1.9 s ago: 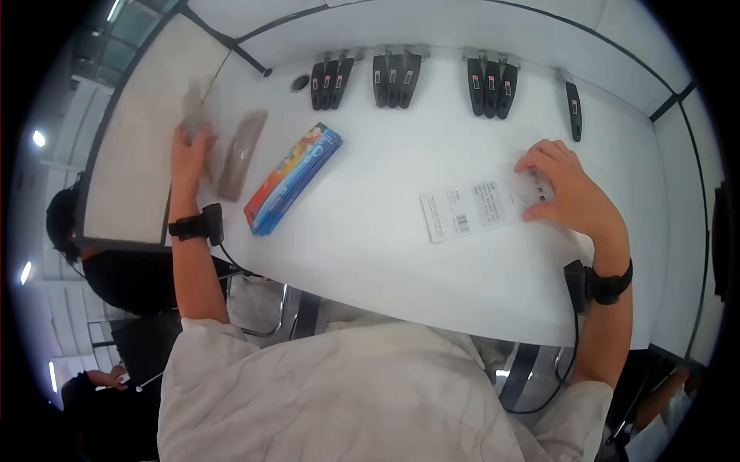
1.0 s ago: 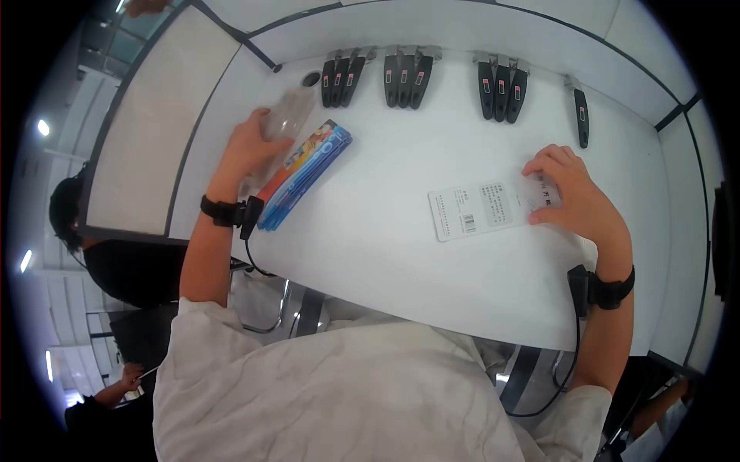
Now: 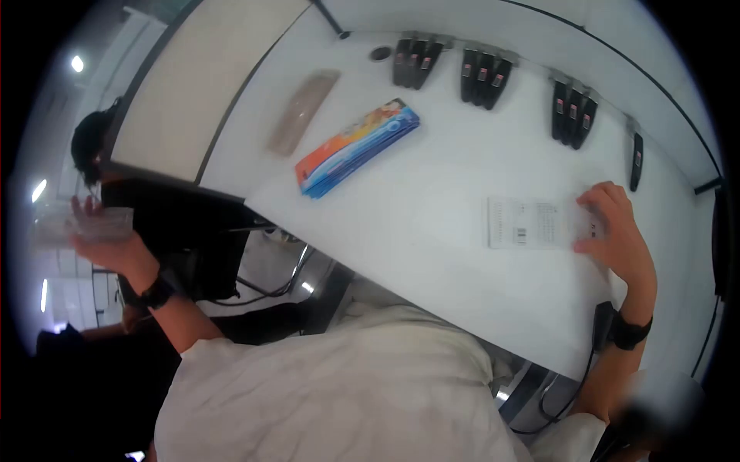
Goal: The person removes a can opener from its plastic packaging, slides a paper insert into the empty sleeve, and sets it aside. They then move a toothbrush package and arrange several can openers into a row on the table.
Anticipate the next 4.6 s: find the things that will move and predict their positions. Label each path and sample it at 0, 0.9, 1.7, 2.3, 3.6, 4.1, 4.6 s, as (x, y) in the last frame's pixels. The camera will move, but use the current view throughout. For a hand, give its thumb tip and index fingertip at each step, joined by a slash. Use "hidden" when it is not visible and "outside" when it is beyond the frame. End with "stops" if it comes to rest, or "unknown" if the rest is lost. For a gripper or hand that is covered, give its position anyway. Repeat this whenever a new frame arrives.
printed paper insert card: (543, 223) (549, 225) (536, 229) (538, 226) (538, 223) (549, 220) (477, 260)
printed paper insert card: (354, 142) (354, 142) (349, 136) (306, 107) hidden hidden hidden
left hand: (73, 233)/(78, 200) (161, 186)/(164, 183) (333, 145)/(333, 122) (287, 117)/(302, 98) (193, 165)/(194, 161) (145, 193)/(147, 185) (429, 279)/(456, 219)
right hand: (585, 253)/(589, 208) (582, 259)/(594, 222) (576, 258)/(584, 219) (577, 261)/(585, 217) (575, 258)/(584, 216) (579, 262)/(593, 229) (533, 268)/(524, 254)

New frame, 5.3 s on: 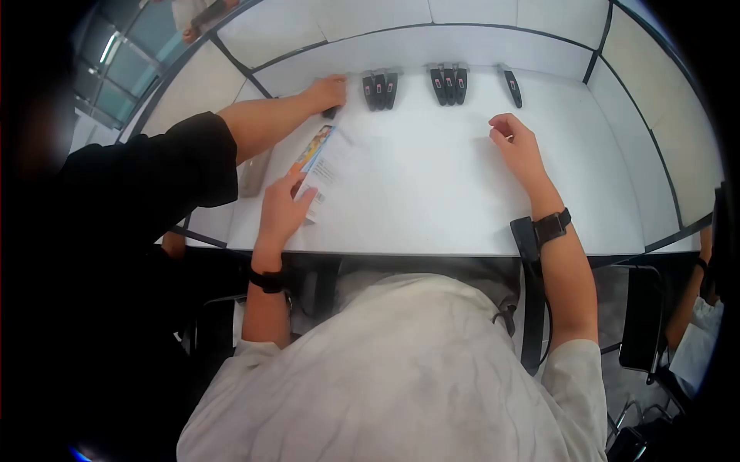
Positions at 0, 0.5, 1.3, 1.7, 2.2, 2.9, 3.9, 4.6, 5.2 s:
printed paper insert card: (317, 167) (305, 164) (303, 155) (276, 134) (296, 152) (367, 148) (294, 161) (290, 191) (294, 186)
left hand: (314, 190)/(308, 178) (274, 185)/(276, 175) (296, 181)/(288, 162) (277, 158)/(264, 143) (297, 167)/(289, 153) (369, 200)/(382, 179) (304, 170)/(284, 170) (246, 201)/(234, 189) (293, 218)/(276, 204)
right hand: (494, 132)/(492, 123) (493, 134)/(490, 126) (492, 135)/(489, 128) (491, 136)/(488, 129) (491, 134)/(488, 134) (491, 137)/(488, 134) (492, 132)/(491, 132) (676, 170)/(652, 161) (692, 189)/(675, 182)

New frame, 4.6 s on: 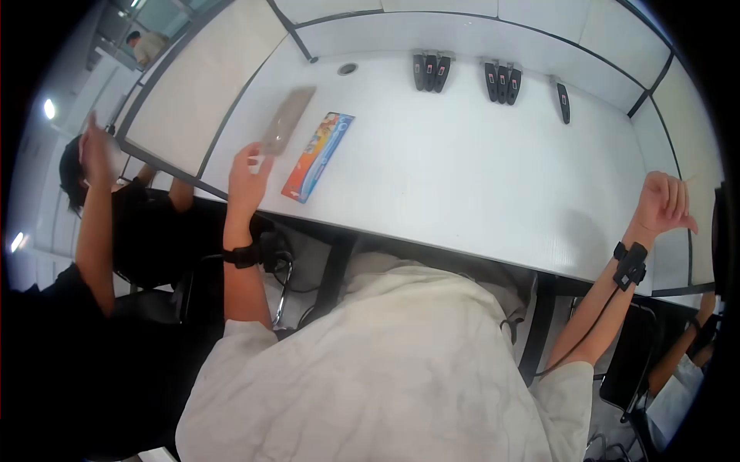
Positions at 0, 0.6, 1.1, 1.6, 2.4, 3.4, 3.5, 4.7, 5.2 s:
printed paper insert card: (318, 156) (323, 151) (327, 146) (326, 140) (335, 120) (339, 115) (339, 115) hidden hidden
bunch of three black can openers: (432, 70) (432, 70) (432, 70) (432, 70) (432, 70) (440, 67) (442, 67) (470, 128) (497, 130)
left hand: (268, 159)/(257, 144) (317, 185)/(302, 167) (311, 183)/(304, 172) (316, 180)/(307, 158) (321, 153)/(321, 132) (459, 84)/(439, 59) (460, 89)/(445, 63) (391, 178)/(381, 138) (384, 179)/(382, 144)
right hand: (701, 233)/(682, 217) (710, 256)/(697, 244) (686, 243)/(670, 222) (648, 158)/(634, 178) (608, 150)/(606, 169) (597, 145)/(596, 164) (597, 145)/(596, 165) (485, 149)/(486, 109) (515, 152)/(509, 126)

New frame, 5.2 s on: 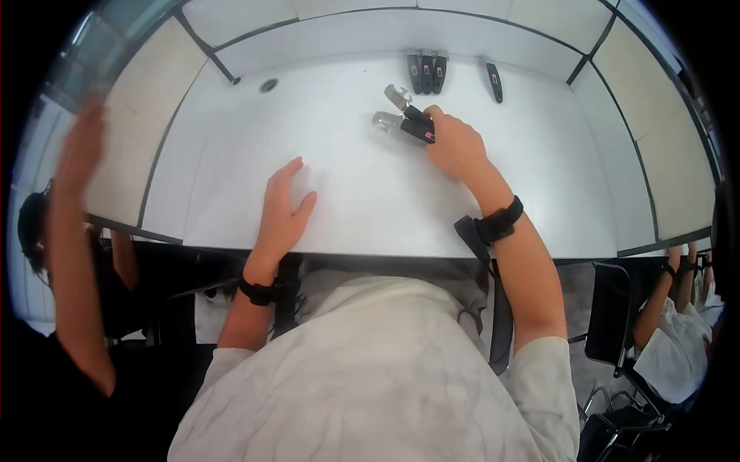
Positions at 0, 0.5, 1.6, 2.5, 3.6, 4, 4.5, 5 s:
bunch of three black can openers: (416, 124) (476, 112) (335, 165) (145, 278) hidden hidden hidden hidden
left hand: (307, 196)/(299, 162) (310, 197)/(303, 167) (345, 148)/(356, 139) (138, 264)/(145, 258) (163, 212)/(165, 211) (163, 211)/(169, 209) (161, 241)/(180, 231) (174, 245)/(174, 244)
right hand: (437, 143)/(429, 117) (464, 136)/(462, 120) (366, 201)/(350, 140) (444, 134)/(448, 106) (457, 124)/(456, 110) (679, 248)/(660, 239) (642, 195)/(615, 178) (624, 190)/(594, 178)

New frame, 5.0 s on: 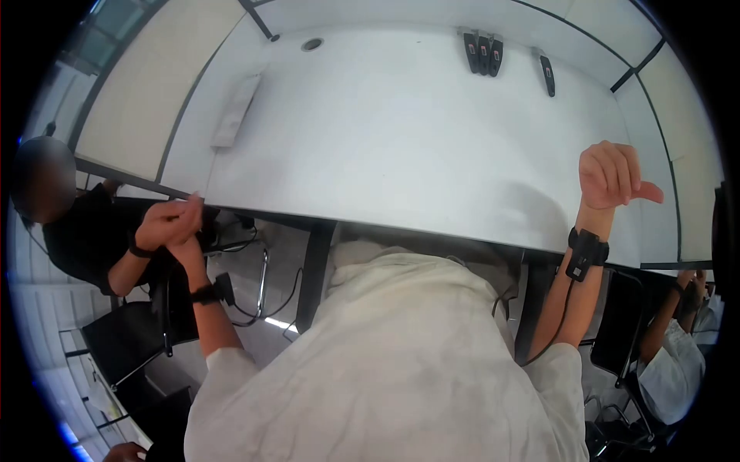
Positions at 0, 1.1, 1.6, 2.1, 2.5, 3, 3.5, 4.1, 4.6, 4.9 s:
printed paper insert card: (237, 111) (352, 82) (442, 82) (449, 90) (442, 94) (446, 90) (455, 91) (458, 90) stops
black can opener in clear blister shell: (237, 113) (344, 87) (434, 85) (448, 94) (440, 97) (445, 94) (452, 97) (449, 107) stops
left hand: (190, 206)/(190, 206) (336, 88)/(342, 68) (430, 76)/(452, 94) (449, 107)/(451, 81) (441, 104)/(439, 73) (445, 108)/(437, 68) (448, 105)/(446, 69) (445, 98)/(450, 82) stops
right hand: (663, 205)/(638, 187) (659, 165)/(635, 149) (446, 73)/(439, 75) (457, 72)/(460, 81) (558, 73)/(534, 81) (609, 109)/(577, 110) (470, 65)/(472, 66) (478, 67)/(482, 56) (481, 67)/(486, 59) (483, 67)/(489, 60)

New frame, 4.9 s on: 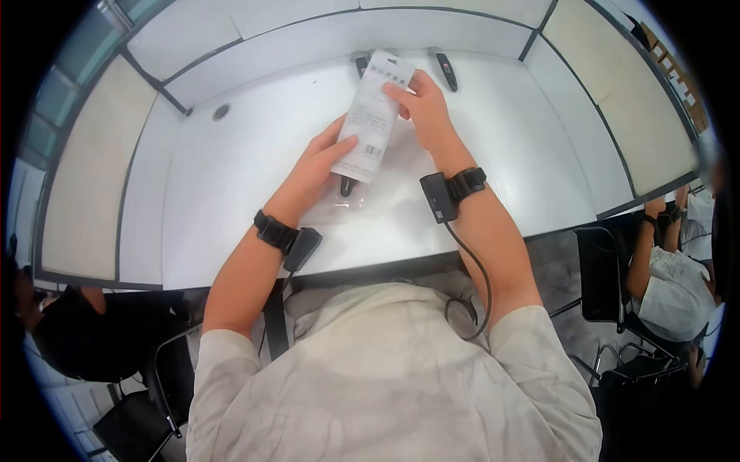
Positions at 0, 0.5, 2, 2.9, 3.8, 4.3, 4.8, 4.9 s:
printed paper insert card: (372, 117) (379, 109) (396, 87) (411, 71) (449, 66) (379, 166) stops
black can opener in clear blister shell: (362, 142) (363, 146) (365, 149) (366, 149) (360, 146) (337, 126) (344, 114) (344, 113)
left hand: (355, 135)/(360, 114) (357, 135)/(363, 114) (357, 142)/(366, 117) (360, 144)/(370, 117) (350, 137)/(360, 107) (333, 127)/(332, 97) (338, 122)/(314, 96) (340, 122)/(314, 99)
right hand: (387, 88)/(392, 78) (386, 84)/(389, 75) (391, 85)/(385, 80) (403, 80)/(401, 74) (430, 70)/(433, 72) (373, 135)/(376, 126) (355, 112)/(349, 121) (352, 111)/(347, 117)

